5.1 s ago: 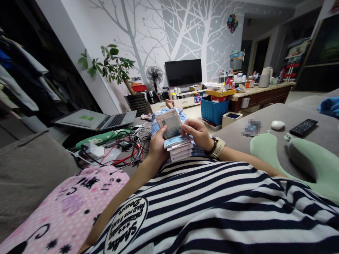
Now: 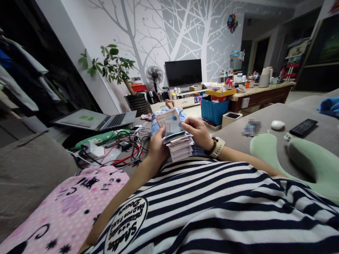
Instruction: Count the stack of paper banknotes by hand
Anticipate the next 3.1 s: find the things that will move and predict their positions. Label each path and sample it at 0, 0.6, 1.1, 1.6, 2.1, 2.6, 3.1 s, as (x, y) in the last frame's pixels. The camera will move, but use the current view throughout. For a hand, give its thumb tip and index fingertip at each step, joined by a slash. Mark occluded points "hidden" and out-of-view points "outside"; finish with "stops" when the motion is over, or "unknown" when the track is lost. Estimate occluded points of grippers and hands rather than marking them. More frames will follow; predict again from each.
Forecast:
left hand: (165, 124)/(168, 121) (165, 125)/(169, 123) (167, 119)/(173, 122) (168, 119)/(173, 119) (168, 119)/(176, 119) (167, 124)/(169, 121) (171, 126)/(170, 120)
right hand: (175, 123)/(186, 129) (174, 124)/(185, 130) (174, 125)/(184, 132) (174, 127)/(184, 130) (174, 127)/(184, 131) (177, 124)/(183, 137) (174, 122)/(188, 128)

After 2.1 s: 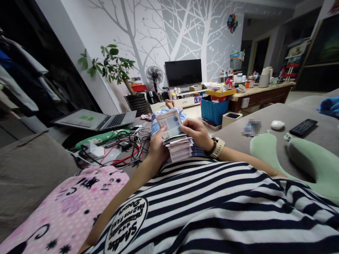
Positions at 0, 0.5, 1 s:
left hand: (168, 119)/(176, 119) (167, 124)/(169, 122) (171, 126)/(170, 121)

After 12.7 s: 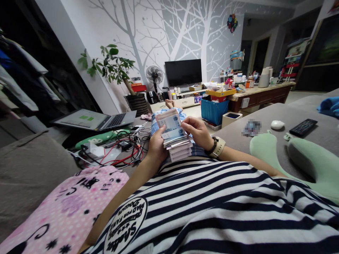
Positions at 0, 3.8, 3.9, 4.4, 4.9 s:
left hand: (167, 122)/(169, 123) (170, 123)/(173, 122) (170, 124)/(172, 122) (173, 122)/(173, 120) (173, 129)/(173, 130)

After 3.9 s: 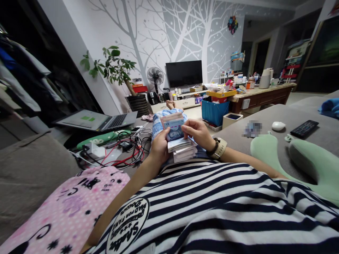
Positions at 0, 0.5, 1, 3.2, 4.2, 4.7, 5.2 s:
left hand: (171, 125)/(173, 123) (174, 123)/(175, 121) (175, 130)/(174, 131) unknown

